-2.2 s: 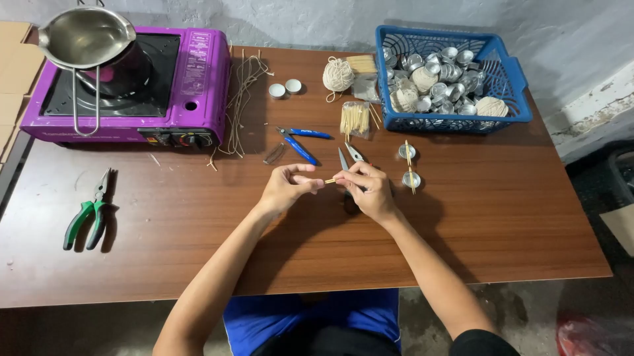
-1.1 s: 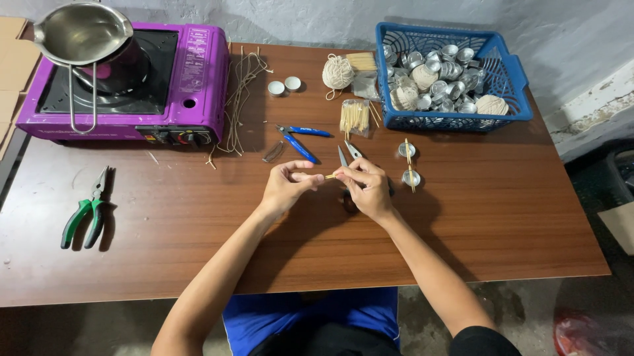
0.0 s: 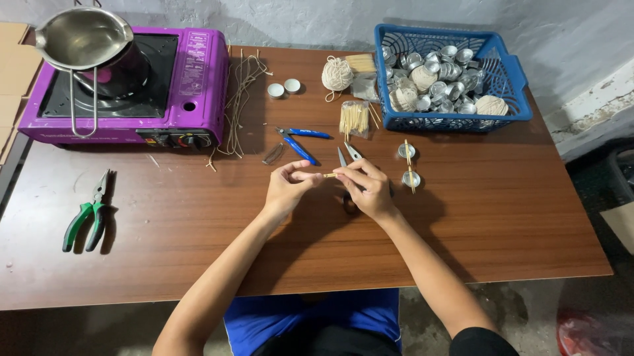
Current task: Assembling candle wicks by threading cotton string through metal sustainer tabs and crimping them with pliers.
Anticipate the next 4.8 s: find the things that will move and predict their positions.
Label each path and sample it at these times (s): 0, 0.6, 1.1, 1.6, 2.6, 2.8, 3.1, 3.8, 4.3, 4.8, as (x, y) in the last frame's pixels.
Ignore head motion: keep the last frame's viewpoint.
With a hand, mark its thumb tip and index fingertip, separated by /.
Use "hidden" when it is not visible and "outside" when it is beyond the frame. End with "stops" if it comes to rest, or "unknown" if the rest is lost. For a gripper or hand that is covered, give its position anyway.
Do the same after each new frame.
wooden stick wick holder: (329, 175) (329, 177) (332, 170) (329, 172) (322, 167) (320, 168) (319, 169) (321, 168) (313, 175) (321, 196)
aluminium tealight cup: hidden hidden hidden hidden hidden hidden hidden (402, 92) (327, 192) (315, 198)
left hand: (324, 179)/(312, 164) (320, 179)/(312, 167) (333, 238)/(350, 227) unknown
right hand: (338, 172)/(335, 170) (336, 174)/(332, 171) (343, 169)/(338, 167) (337, 169)/(334, 169) (389, 133)/(390, 128) (441, 93)/(445, 83) (433, 72)/(438, 59) (399, 102)/(403, 100) (331, 203)/(326, 167) (320, 214)/(320, 183)

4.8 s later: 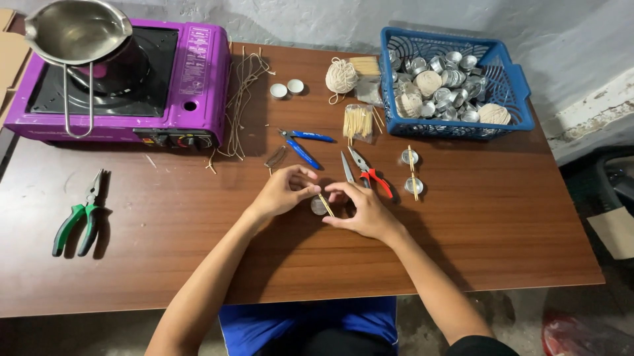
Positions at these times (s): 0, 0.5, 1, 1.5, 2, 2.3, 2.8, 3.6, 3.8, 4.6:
wooden stick wick holder: (325, 204) (324, 207) (322, 206) (321, 207) (320, 207) (320, 207) (322, 207) (401, 217) (424, 217) (423, 217)
aluminium tealight cup: (319, 206) (320, 206) (320, 206) (320, 206) (320, 206) (320, 206) (323, 207) (402, 217) (425, 216) (424, 216)
left hand: (319, 191)/(317, 178) (324, 194)/(320, 179) (321, 192)/(316, 176) (320, 193)/(315, 178) (308, 190)/(306, 175) (306, 220)/(308, 199) (314, 221)/(314, 202) (392, 230)/(392, 211) (415, 230)/(413, 213) (411, 227)/(408, 214)
right hand: (325, 223)/(325, 191) (330, 218)/(333, 212) (325, 221)/(334, 214) (323, 222)/(332, 215) (336, 216)/(340, 204) (328, 223)/(327, 198) (328, 221)/(328, 200) (403, 229)/(406, 210) (426, 229)/(427, 211) (429, 230)/(428, 212)

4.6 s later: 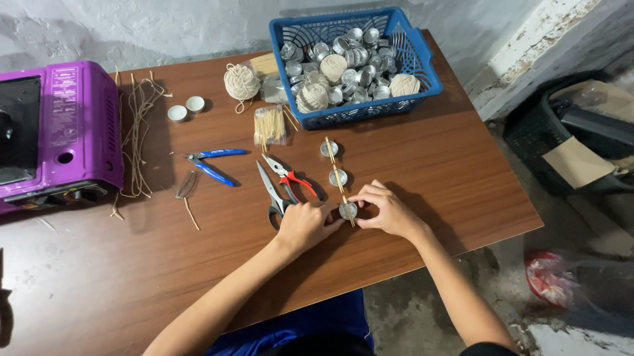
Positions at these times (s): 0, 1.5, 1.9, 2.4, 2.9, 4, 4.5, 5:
left hand: (338, 224)/(334, 210) (301, 238)/(298, 230) (301, 237)/(295, 230) (294, 237)/(289, 232) (287, 226)/(288, 221) (283, 217)/(282, 212) stops
right hand: (356, 222)/(351, 204) (352, 224)/(350, 203) (353, 224)/(350, 203) (354, 222)/(351, 204) (353, 220)/(351, 205) (344, 73)/(352, 66) (341, 75)/(347, 58) (352, 73)/(344, 56)

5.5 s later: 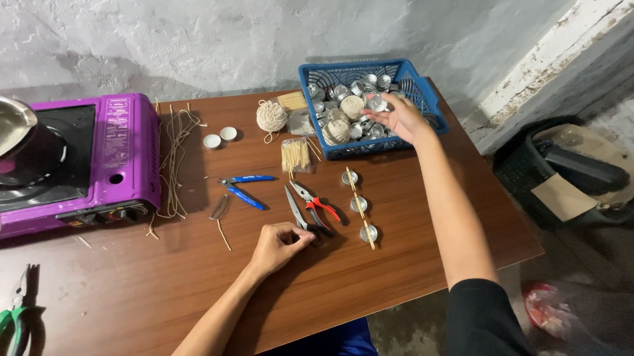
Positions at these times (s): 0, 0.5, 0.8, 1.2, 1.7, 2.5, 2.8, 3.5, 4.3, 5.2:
aluminium tealight cup: (376, 103) (334, 181) (285, 236) (268, 251) (261, 252) stops
small coil of thin wire: (219, 207) (219, 207) (219, 207) (219, 207) (223, 212) (237, 238) (244, 238) (252, 229) (251, 222) (219, 208)
short piece of cotton wick: (223, 234) (223, 234) (223, 234) (223, 234) (219, 232) hidden hidden (194, 255) hidden hidden
left hand: (313, 240)/(312, 235) (288, 223)/(287, 219) (237, 211)/(238, 200) (228, 234)/(215, 235) (212, 236)/(204, 231) (226, 225)/(224, 223) (244, 226)/(242, 216) (260, 228)/(256, 220) (257, 228)/(250, 216) (229, 217)/(218, 207)
right hand: (380, 94)/(371, 98) (338, 180)/(324, 162) (288, 246)/(280, 221) (271, 263)/(263, 233) (267, 265)/(260, 229) (260, 243)/(252, 217) (253, 233)/(248, 222) (261, 221)/(259, 214) (267, 219)/(266, 218) (244, 211)/(252, 176)

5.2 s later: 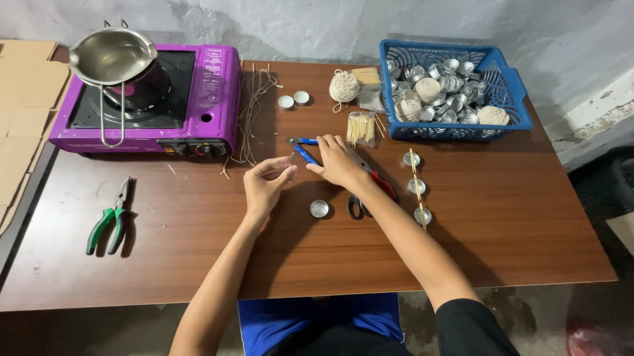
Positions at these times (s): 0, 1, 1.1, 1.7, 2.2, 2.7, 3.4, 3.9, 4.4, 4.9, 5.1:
blue-handled wire cutters: (306, 147) (327, 178) (328, 179) (330, 177) (330, 178) (331, 178) stops
right hand: (308, 169)/(319, 138) (325, 189)/(328, 184) (324, 188)/(329, 181) (329, 186)/(331, 179) (330, 186)/(332, 180) (330, 189)/(332, 182) stops

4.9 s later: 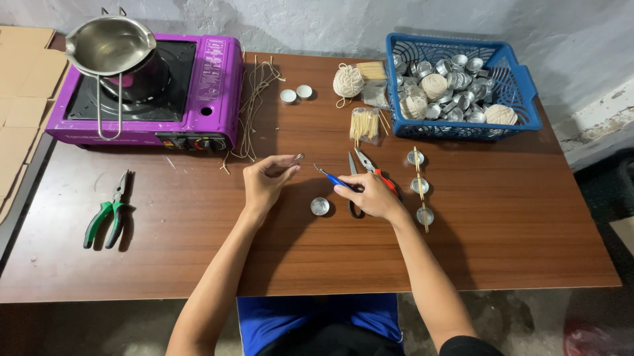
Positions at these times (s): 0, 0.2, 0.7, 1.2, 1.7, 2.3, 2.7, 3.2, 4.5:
blue-handled wire cutters: (335, 180) (335, 179) (337, 175) (334, 170) (313, 159) (321, 164) stops
left hand: (301, 167)/(295, 154) (301, 168)/(294, 154) (294, 163)/(288, 153) (281, 162)/(277, 158) (278, 162)/(272, 156) (280, 161)/(269, 153) (282, 163)/(269, 152) (281, 162)/(268, 152) (316, 154)/(318, 152)
right hand: (333, 190)/(333, 179) (334, 190)/(335, 179) (335, 186)/(336, 176) (329, 186)/(342, 168) (305, 174)/(329, 158) (327, 124)/(327, 116) (328, 130)/(317, 106) (327, 125)/(327, 120) (352, 182)/(372, 169)

